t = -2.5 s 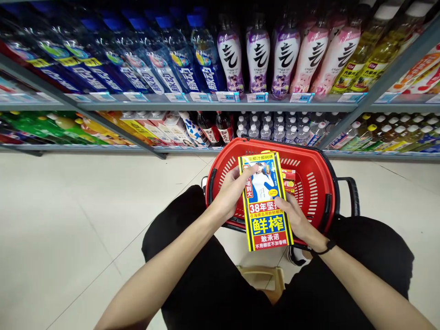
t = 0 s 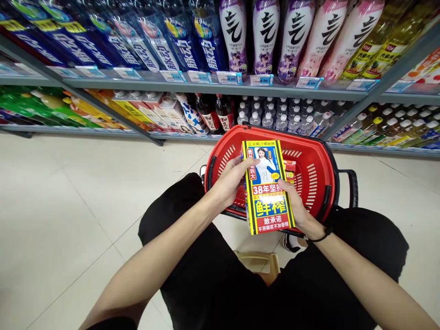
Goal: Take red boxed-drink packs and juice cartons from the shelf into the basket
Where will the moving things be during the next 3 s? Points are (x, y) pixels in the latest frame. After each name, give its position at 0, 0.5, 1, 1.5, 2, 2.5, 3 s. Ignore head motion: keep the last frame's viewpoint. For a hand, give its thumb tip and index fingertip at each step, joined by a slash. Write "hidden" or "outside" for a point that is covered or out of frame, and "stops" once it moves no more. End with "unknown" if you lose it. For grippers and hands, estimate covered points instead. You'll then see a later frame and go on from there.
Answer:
large yellow and blue coconut juice carton: (267, 186) (259, 175) (285, 187) (286, 191) (286, 189) (277, 179) (267, 184)
left hand: (263, 163)/(260, 158) (255, 153)/(252, 151) (276, 190)/(285, 150) (276, 200)/(275, 146) (280, 195)/(281, 150) (257, 160)/(261, 146) (265, 163)/(256, 151)
right hand: (276, 179)/(261, 184) (270, 174)/(259, 174) (292, 168)/(269, 177) (288, 169)/(274, 191) unknown

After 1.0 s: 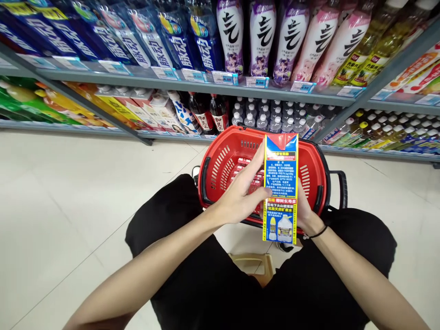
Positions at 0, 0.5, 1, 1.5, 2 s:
large yellow and blue coconut juice carton: (280, 188) (281, 191) (281, 189) (272, 180) (262, 185)
left hand: (273, 190)/(281, 151) (274, 200)/(272, 146) (278, 195)/(278, 151) (255, 161)/(258, 147) (263, 163)/(253, 152)
right hand: (288, 168)/(265, 178) (284, 170)/(270, 191) unknown

